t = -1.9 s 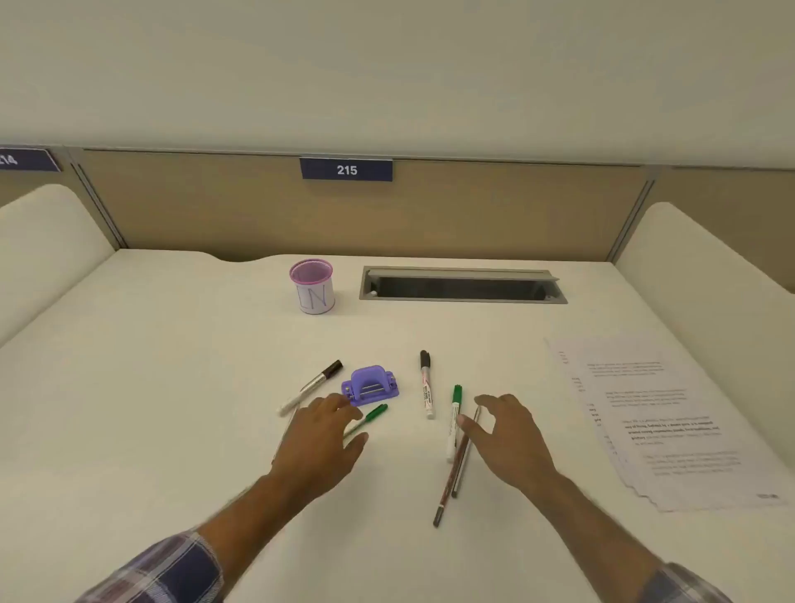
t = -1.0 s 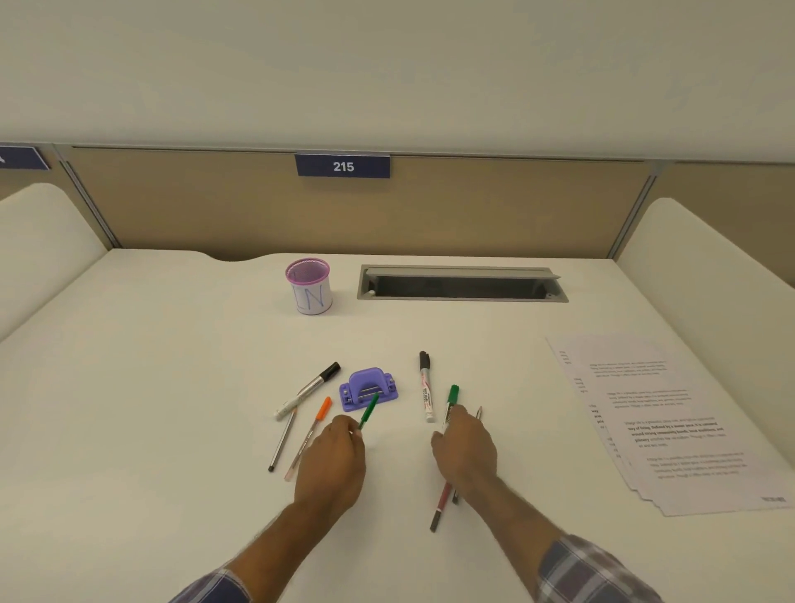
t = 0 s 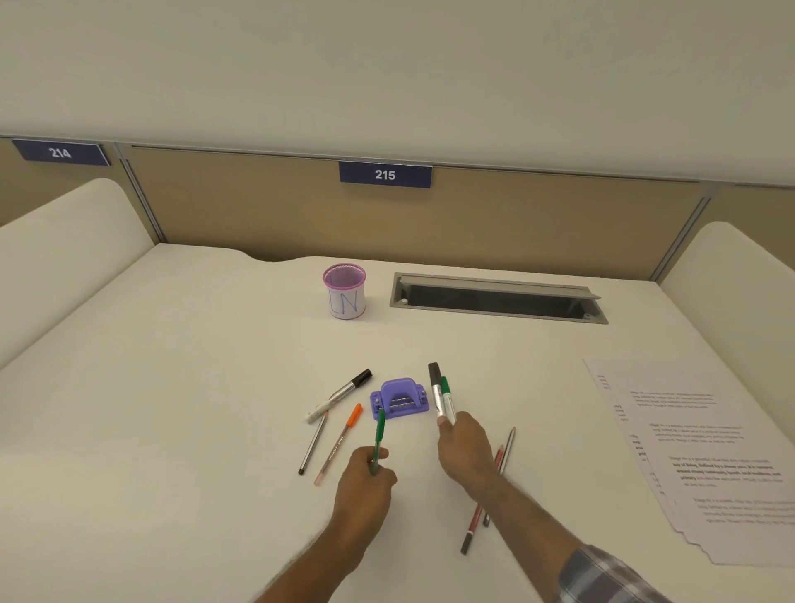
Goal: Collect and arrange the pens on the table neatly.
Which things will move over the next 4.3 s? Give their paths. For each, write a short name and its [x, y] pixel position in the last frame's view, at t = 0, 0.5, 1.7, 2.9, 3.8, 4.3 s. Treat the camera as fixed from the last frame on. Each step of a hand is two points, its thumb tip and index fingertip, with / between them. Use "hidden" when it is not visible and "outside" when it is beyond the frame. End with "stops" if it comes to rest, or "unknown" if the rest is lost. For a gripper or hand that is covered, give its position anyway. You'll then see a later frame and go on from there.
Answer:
thin green pen: [378, 443] hidden [392, 462] [395, 450] [341, 450] [337, 453]
green-capped white marker: [450, 409] [416, 445] [400, 470] [403, 462] [346, 457] [343, 456]
black-capped white marker: [439, 399] [395, 436] [387, 475] [389, 472] [326, 466] [323, 475]
red pencil: [482, 501] [482, 501] [483, 501] [412, 486] [358, 482] [346, 491]
gray striped pencil: [501, 472] [501, 472] [509, 482] [411, 470] [334, 472] [332, 472]
left hand: [386, 475]/[392, 454] [401, 430]/[423, 443] [400, 458]/[407, 451] [404, 452]/[419, 458] [360, 462]/[361, 451] [357, 462]/[357, 462]
right hand: [444, 413]/[448, 425] [412, 463]/[403, 462] [485, 467]/[506, 472] [404, 462]/[413, 466] [356, 478]/[358, 469] [352, 485]/[347, 474]

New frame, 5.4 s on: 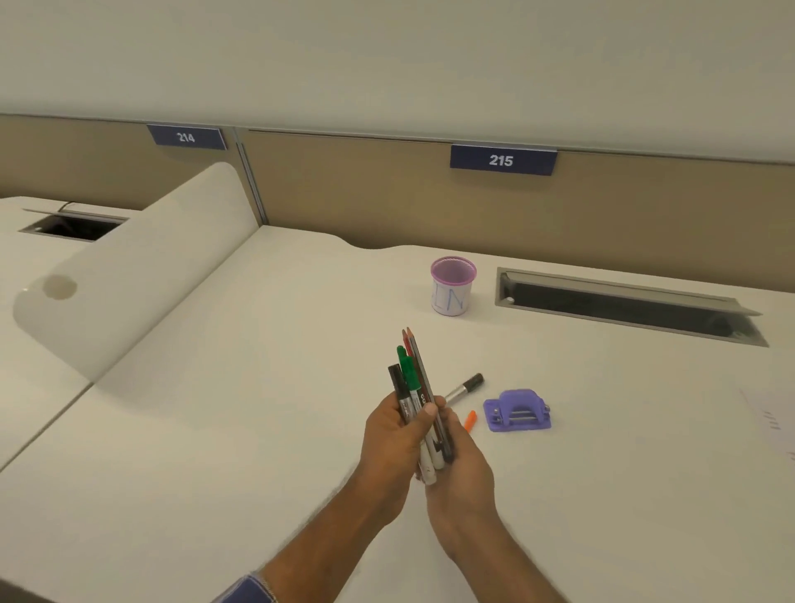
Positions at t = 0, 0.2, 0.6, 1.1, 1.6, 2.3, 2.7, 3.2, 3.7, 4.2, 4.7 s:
thin green pen: [410, 398] [355, 381] [315, 371] [314, 345] [314, 365] stops
green-capped white marker: [419, 408] [361, 389] [318, 376] [318, 356] [321, 369] stops
black-capped white marker: [411, 423] [355, 404] [310, 386] [315, 354] [302, 373] [310, 369] stops
red pencil: [425, 395] [368, 382] [323, 381] [326, 372] [328, 373] [328, 373] [329, 366] stops
gray striped pencil: [430, 393] [377, 382] [331, 382] [334, 367] [348, 371] [335, 371] stops
orange-capped pen: [468, 424] [468, 424] [468, 424] [468, 424] [468, 424] [468, 424] [468, 424] [468, 424] [468, 424] [460, 447] [476, 439]
left hand: [431, 403]/[433, 392] [373, 385]/[377, 381] [323, 387]/[330, 381] [327, 359]/[321, 365] [312, 346]/[310, 351] [300, 399]/[308, 358] [302, 399]/[310, 358] [303, 399]/[315, 360] [319, 408]/[319, 356] [390, 411]/[392, 393] [436, 410]/[426, 411]
right hand: [447, 411]/[421, 403] [385, 392]/[375, 391] [323, 381]/[324, 379] [333, 374]/[328, 360] [341, 375]/[348, 362] [298, 407]/[331, 366] [304, 396]/[332, 363] [302, 394]/[336, 362] [347, 390]/[368, 371] [454, 444]/[470, 435] [466, 439]/[476, 428]

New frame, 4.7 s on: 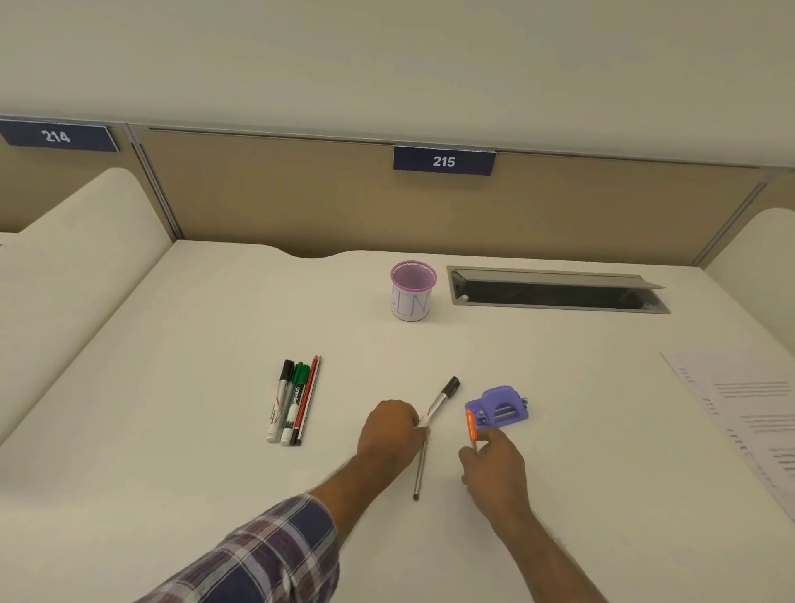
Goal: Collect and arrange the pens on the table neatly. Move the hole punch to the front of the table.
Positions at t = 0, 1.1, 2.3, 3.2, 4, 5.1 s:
black-capped white marker: [436, 405] [323, 395] [317, 399] stops
gray striped pencil: [421, 464] [374, 433] [322, 412] [319, 409] [315, 409] hidden
orange-capped pen: [475, 448] [381, 425] [328, 408] stops
left hand: [427, 426]/[415, 427] [322, 415]/[314, 411] [293, 447]/[271, 384] [296, 442]/[282, 389] [307, 442]/[288, 392] [500, 428]/[469, 397]
right hand: [466, 450]/[471, 436] [378, 429]/[382, 442] [324, 410]/[342, 388] [299, 437]/[324, 397] [333, 442]/[360, 405] [522, 424]/[530, 396]

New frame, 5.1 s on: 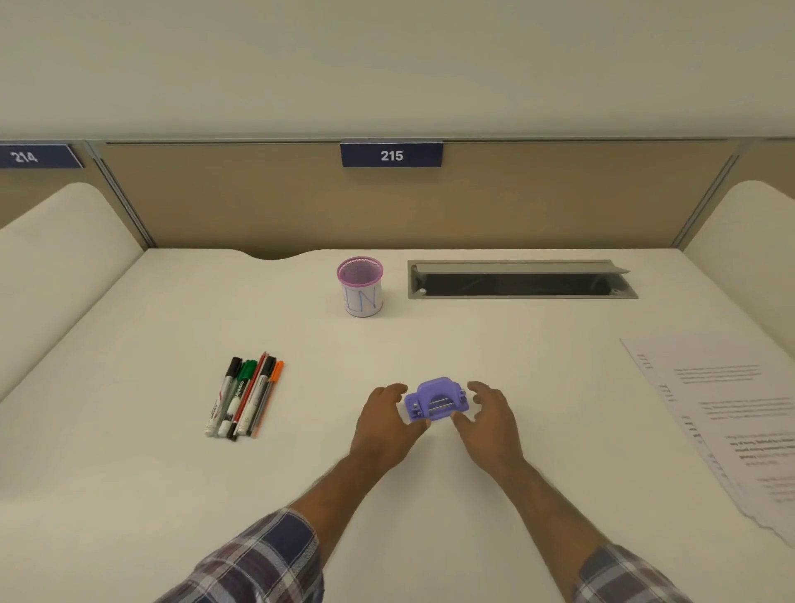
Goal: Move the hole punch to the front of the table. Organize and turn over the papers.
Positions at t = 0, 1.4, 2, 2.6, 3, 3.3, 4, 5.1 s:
purple hole punch: [436, 399] [463, 312] [464, 305] stops
stack of printed papers: [733, 423] [733, 423] [733, 423] [733, 423] [731, 436] [665, 438] [588, 437] [579, 433]
left hand: [428, 420]/[404, 389] [455, 314]/[442, 311] [456, 321]/[438, 312] [524, 408]/[517, 390] [548, 433]/[538, 413] [579, 452]/[563, 431] [615, 455]/[573, 450] [592, 444]/[579, 443]
right hand: [455, 415]/[467, 386] [475, 310]/[481, 303] [506, 323]/[518, 310] [657, 415]/[668, 400] [699, 443]/[703, 429] [655, 451]/[638, 424] [611, 455]/[602, 434] [645, 458]/[658, 438]

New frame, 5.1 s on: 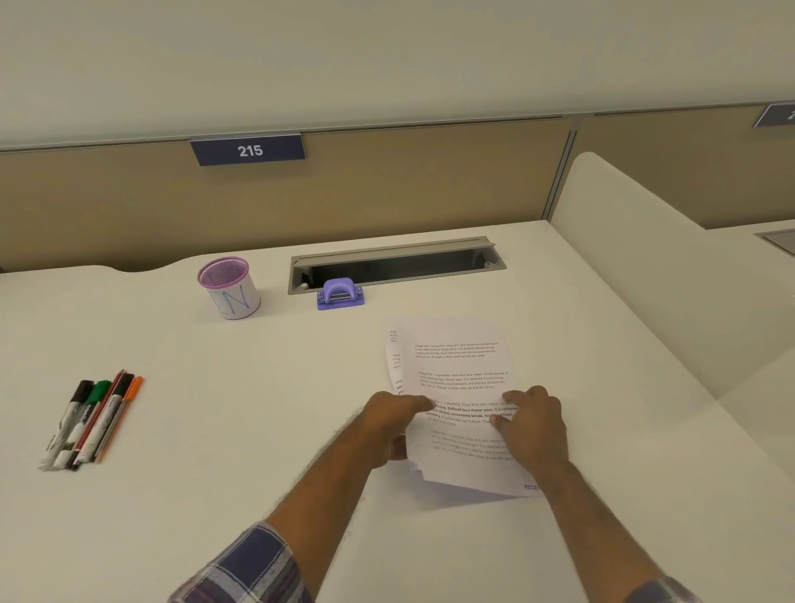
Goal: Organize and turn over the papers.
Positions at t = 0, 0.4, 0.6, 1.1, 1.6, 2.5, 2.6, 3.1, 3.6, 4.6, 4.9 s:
stack of printed papers: [462, 400] [462, 400] [461, 402] [434, 379] [400, 328] [403, 343] [402, 344] [378, 344] [384, 328] [371, 370] [373, 357]
left hand: [433, 407]/[425, 408] [435, 399]/[434, 402] [428, 404]/[423, 390] [389, 402]/[387, 390] [347, 347]/[350, 325] [343, 336]/[343, 322] [341, 338]/[341, 325] [335, 304]/[331, 315] [311, 274]/[268, 194] [281, 353]/[286, 344] [275, 345]/[285, 340]
right hand: [493, 412]/[507, 392] [493, 412]/[507, 392] [493, 412]/[507, 392] [483, 378]/[500, 365] [444, 333]/[441, 314] [441, 340]/[440, 322] [441, 341]/[439, 326] [432, 281]/[460, 196] [422, 292]/[415, 296] [433, 341]/[434, 329] [442, 326]/[438, 322]

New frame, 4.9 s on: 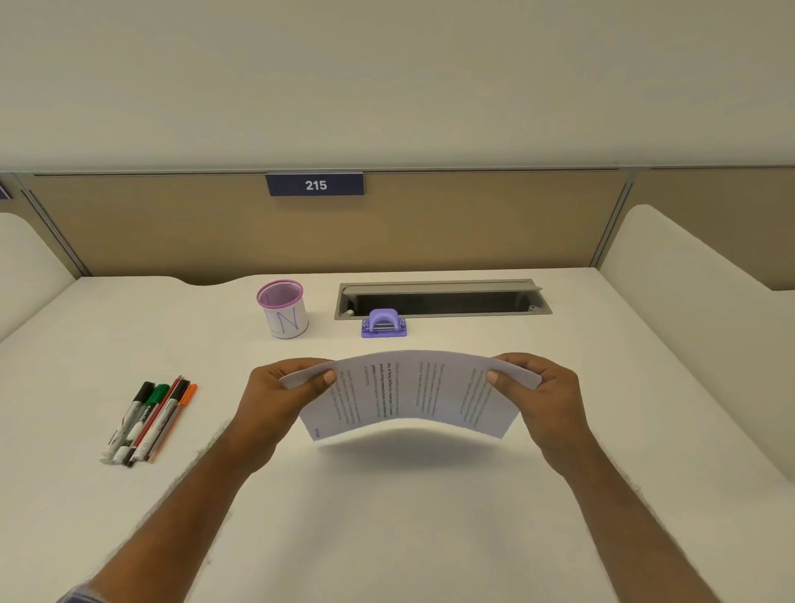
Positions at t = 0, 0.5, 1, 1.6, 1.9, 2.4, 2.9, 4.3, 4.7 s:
stack of printed papers: [410, 389] [416, 397] [417, 385] [417, 366] [423, 365] [434, 347] [421, 357] [408, 384] [406, 385]
left hand: [330, 370]/[339, 367] [347, 395]/[345, 384] [355, 401]/[348, 390] [361, 334]/[374, 337] [381, 314]/[399, 314] [375, 312]/[307, 238] [355, 327]/[372, 322] [347, 390]/[367, 381] [342, 395]/[365, 386]
right hand: [492, 369]/[488, 365] [483, 398]/[485, 384] [482, 400]/[486, 389] [473, 350]/[507, 287] [466, 341]/[471, 297] [506, 331]/[487, 325] [494, 340]/[479, 335] [466, 408]/[453, 394] [464, 415]/[449, 404]

